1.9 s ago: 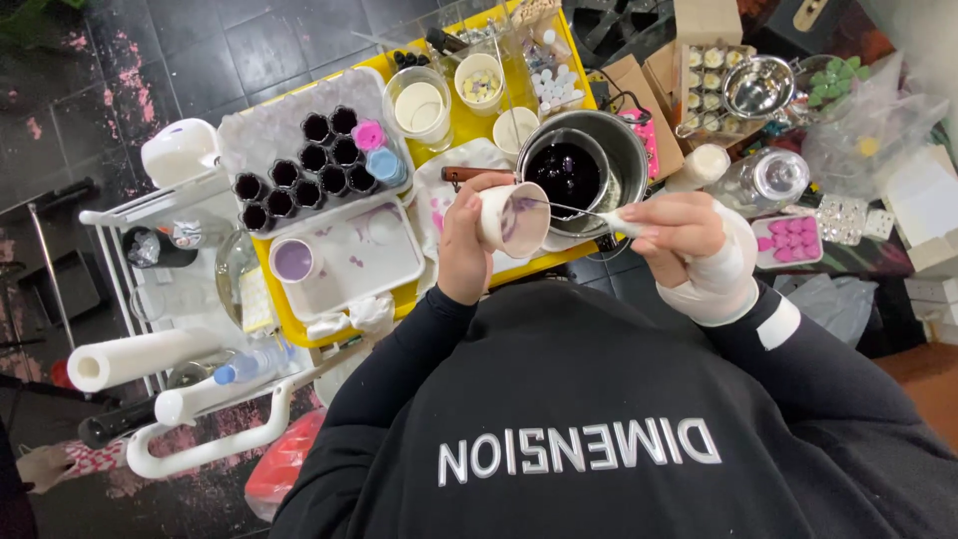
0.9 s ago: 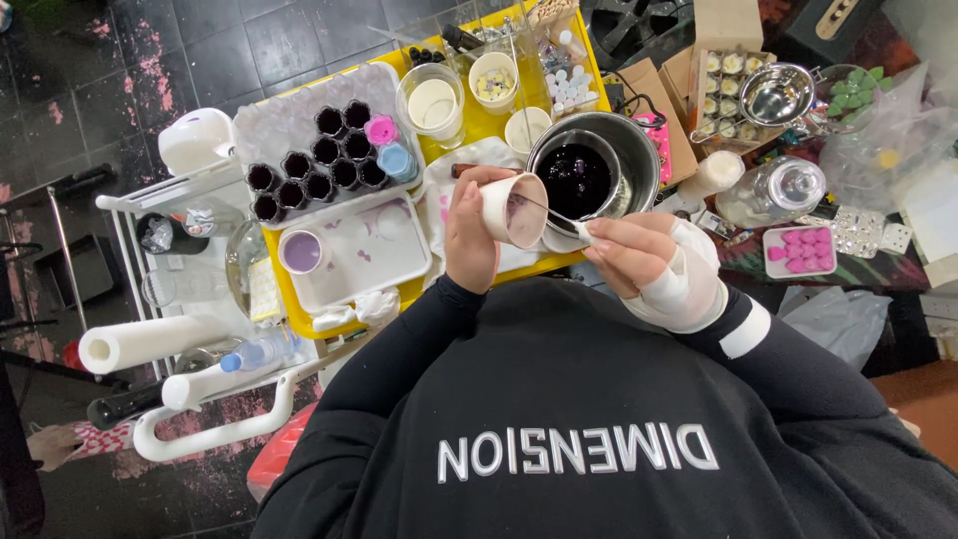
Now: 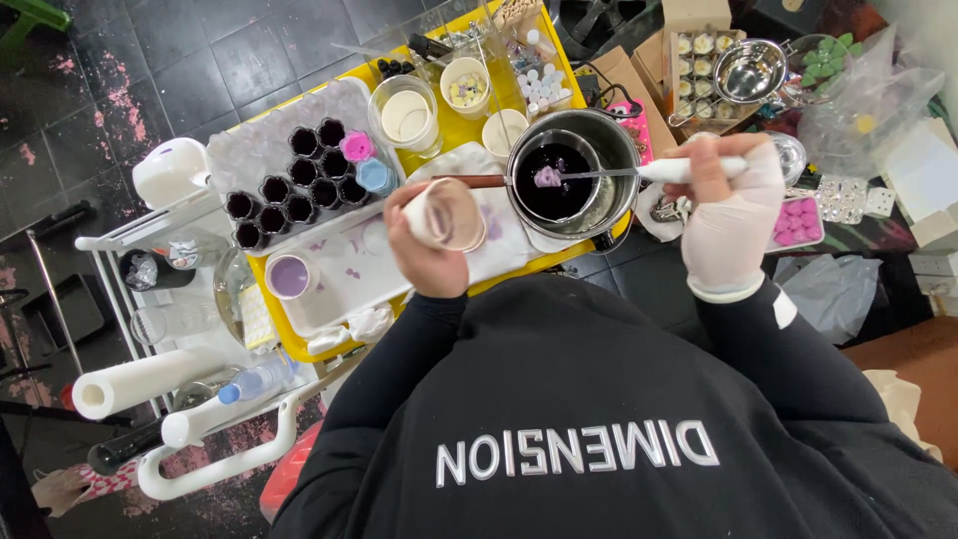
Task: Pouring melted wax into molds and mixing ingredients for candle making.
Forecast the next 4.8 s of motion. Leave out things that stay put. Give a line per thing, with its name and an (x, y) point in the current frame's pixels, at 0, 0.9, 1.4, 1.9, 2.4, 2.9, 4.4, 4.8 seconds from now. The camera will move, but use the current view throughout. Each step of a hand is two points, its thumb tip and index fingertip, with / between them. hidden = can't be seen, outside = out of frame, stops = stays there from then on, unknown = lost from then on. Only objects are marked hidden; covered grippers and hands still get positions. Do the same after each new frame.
white paper cup with purple wax residue: (442, 216) (433, 247) (455, 245) (476, 254) (482, 256) (485, 244) (479, 248) (478, 247)
metal spatula with white handle: (641, 172) (596, 184) (627, 168) (637, 164) (635, 169) (639, 155) (639, 166) (635, 167)
left hand: (395, 217)/(417, 190) (387, 245)/(411, 219) (405, 237)/(434, 213) (431, 241)/(448, 203) (438, 241)/(449, 198) (445, 232)/(471, 203) (441, 237)/(469, 202) (433, 231)/(469, 208)
right hand: (706, 143)/(708, 150) (614, 184)/(609, 176) (668, 155)/(674, 137) (678, 152)/(687, 133) (680, 156)/(688, 137) (693, 130)/(697, 119) (686, 147)/(691, 124) (680, 149)/(685, 122)

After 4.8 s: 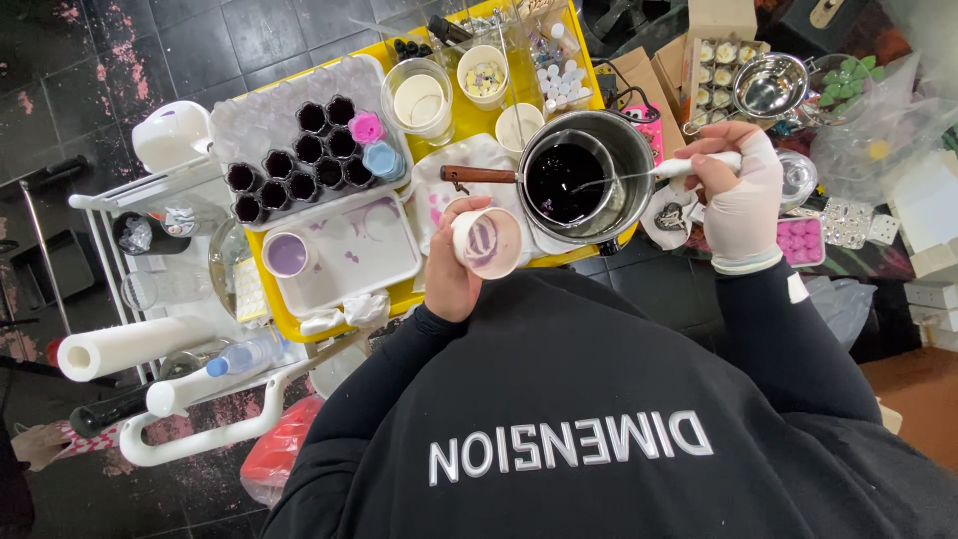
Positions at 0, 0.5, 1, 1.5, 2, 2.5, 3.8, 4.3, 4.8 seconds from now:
white paper cup with purple wax residue: (486, 243) (501, 222) (533, 194) (528, 209) (522, 211) (524, 221) (537, 229) (535, 231) (530, 234)
metal spatula with white handle: (653, 172) (669, 153) (605, 219) (590, 225) (579, 228) (577, 242) (613, 207) (593, 227) (592, 225)
left hand: (442, 223)/(480, 201) (462, 210)/(489, 187) (494, 155)/(538, 149) (493, 171)/(529, 160) (486, 173)/(524, 168) (493, 178)/(531, 178) (510, 184)/(547, 191) stops
right hand: (701, 158)/(709, 130) (737, 130)/(737, 121) (633, 248)/(646, 243) (604, 285)/(623, 261) (598, 304)/(614, 272) (603, 303)/(627, 274) (641, 243)/(667, 226) (613, 242)/(636, 231) (620, 250)/(642, 237)

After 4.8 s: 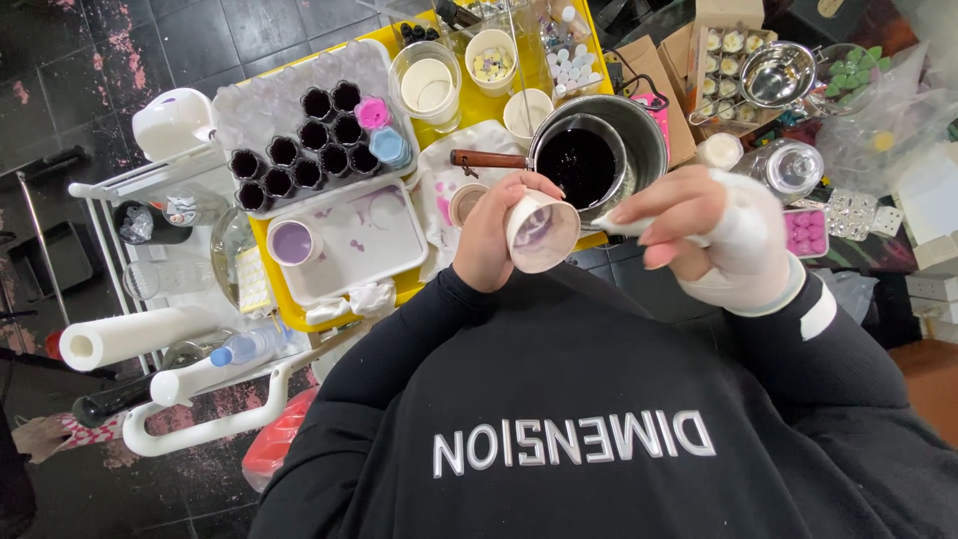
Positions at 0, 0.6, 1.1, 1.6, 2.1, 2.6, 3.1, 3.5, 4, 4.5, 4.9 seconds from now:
white paper cup with purple wax residue: (540, 232) (542, 233) (540, 229) (534, 230) (534, 232) (536, 229) (525, 209) (506, 216) (503, 221) (508, 228) (508, 227)
metal spatula with white handle: (606, 223) (603, 233) (610, 211) (625, 204) (623, 205) (613, 202) (642, 188) (659, 156) (642, 158) (643, 149) (647, 170)
left hand: (518, 186)/(551, 192) (519, 188)/(550, 194) (514, 186)/(546, 190) (507, 188)/(540, 191) (508, 191)/(542, 192) (512, 190)/(540, 189) (484, 181)/(518, 171) (467, 192)/(495, 183) (463, 197)/(492, 187) stops
right hand: (635, 248)/(658, 235) (624, 268)/(647, 245) (626, 256)/(654, 236) (654, 235)/(678, 222) (656, 227)/(681, 219) (653, 188)/(664, 189) (730, 156)/(724, 162) (673, 155)/(687, 147) (665, 152)/(664, 141) (672, 129)/(672, 118) (672, 161)/(670, 147)

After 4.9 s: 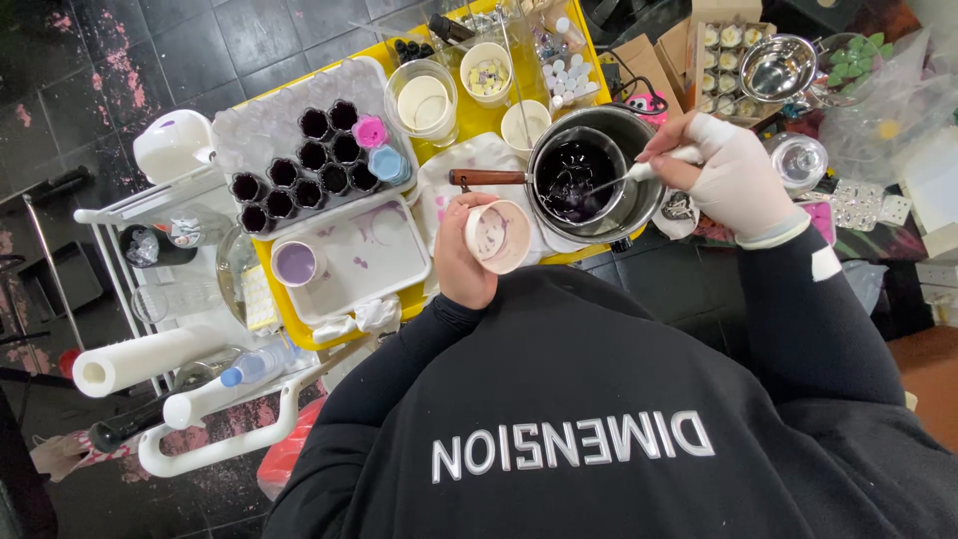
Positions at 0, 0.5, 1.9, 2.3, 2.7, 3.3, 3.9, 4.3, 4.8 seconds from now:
white paper cup with purple wax residue: (497, 235) (501, 235) (499, 236) (496, 229) (508, 221) (518, 200) (532, 211) (526, 198) (506, 211)
metal spatula with white handle: (632, 174) (631, 177) (643, 169) (660, 152) (692, 151) (683, 187) (587, 252) (558, 250) (578, 233)
left hand: (457, 211)/(485, 200) (465, 211)/(492, 204) (459, 210)/(489, 202) (454, 209)/(482, 197) (479, 210)/(498, 187) (473, 174)/(514, 157) (488, 172)/(538, 168) (472, 184)/(510, 165) (459, 224)/(479, 177)
right hand: (655, 164)/(653, 150) (658, 171)/(654, 152) (678, 164)/(683, 144) (704, 139)/(714, 126) (733, 122)/(749, 115) (763, 169)/(798, 167) (606, 327)/(611, 287) (557, 310)/(570, 300) (597, 231)/(614, 232)

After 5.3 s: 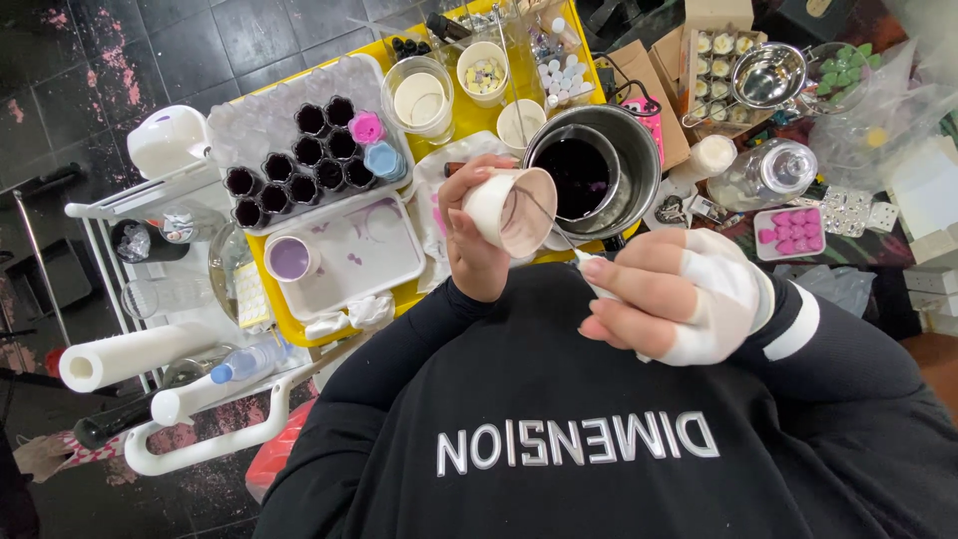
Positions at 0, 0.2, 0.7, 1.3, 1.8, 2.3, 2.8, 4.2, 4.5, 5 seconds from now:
white paper cup with purple wax residue: (510, 211) (519, 211) (509, 217) (504, 216) (508, 219) (503, 217) (506, 228) (516, 222) (513, 237) (494, 220)
metal spatula with white handle: (581, 258) (576, 246) (608, 236) (599, 253) (597, 254) (598, 227) (608, 224) (611, 225) (586, 213) (566, 225)
left hand: (452, 217)/(484, 172) (471, 223)/(497, 178) (446, 215)/(488, 175) (463, 239)/(471, 188) (470, 243)/(476, 192) (440, 194)/(493, 177) (440, 213)/(492, 182) (472, 165)/(522, 181) (488, 171)/(527, 197) (442, 175)/(491, 175)
right hand: (585, 314)/(605, 302) (573, 301)/(590, 290) (632, 267)/(662, 255) (629, 266)/(646, 262) (629, 287)/(650, 278) (618, 313)/(635, 275) (629, 262)/(656, 248) (654, 250)/(666, 218) (609, 201)/(624, 206) (625, 205)/(621, 220)

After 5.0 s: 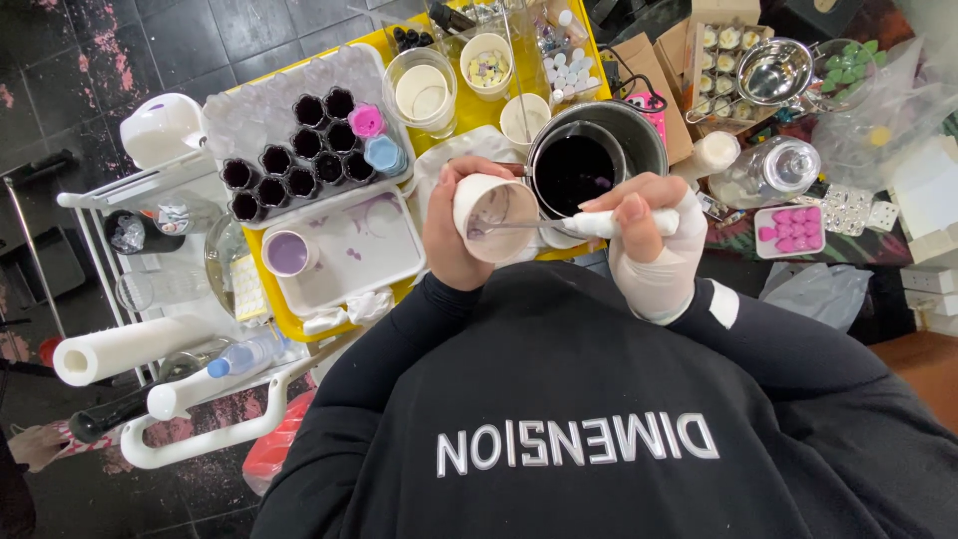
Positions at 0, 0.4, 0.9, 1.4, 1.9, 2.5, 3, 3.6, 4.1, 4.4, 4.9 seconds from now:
white paper cup with purple wax residue: (495, 217) (496, 209) (498, 182) (501, 205) (510, 242) (505, 229) (511, 233) (511, 228) stops
metal spatula with white handle: (569, 223) (604, 223) (583, 199) (566, 203) (564, 215) (568, 237) (589, 230) (574, 248) (598, 226) (593, 236) (593, 237)
left hand: (443, 172)/(492, 172) (430, 172)/(488, 163) (428, 179)/(469, 153) (442, 173)/(489, 169) (491, 180)/(523, 209) (470, 169)/(521, 184) (478, 175)/(524, 191) (477, 174)/(520, 184) (468, 175)/(512, 183) stops
right hand: (629, 204)/(624, 218) (705, 221)/(704, 209) (599, 215)/(628, 220) (601, 192)/(624, 207) (584, 190)/(615, 194) (588, 246)/(618, 242) (601, 245)/(626, 244) (590, 266)/(613, 259) (620, 238)/(649, 239) (614, 251)/(642, 253) (605, 258)/(634, 258)

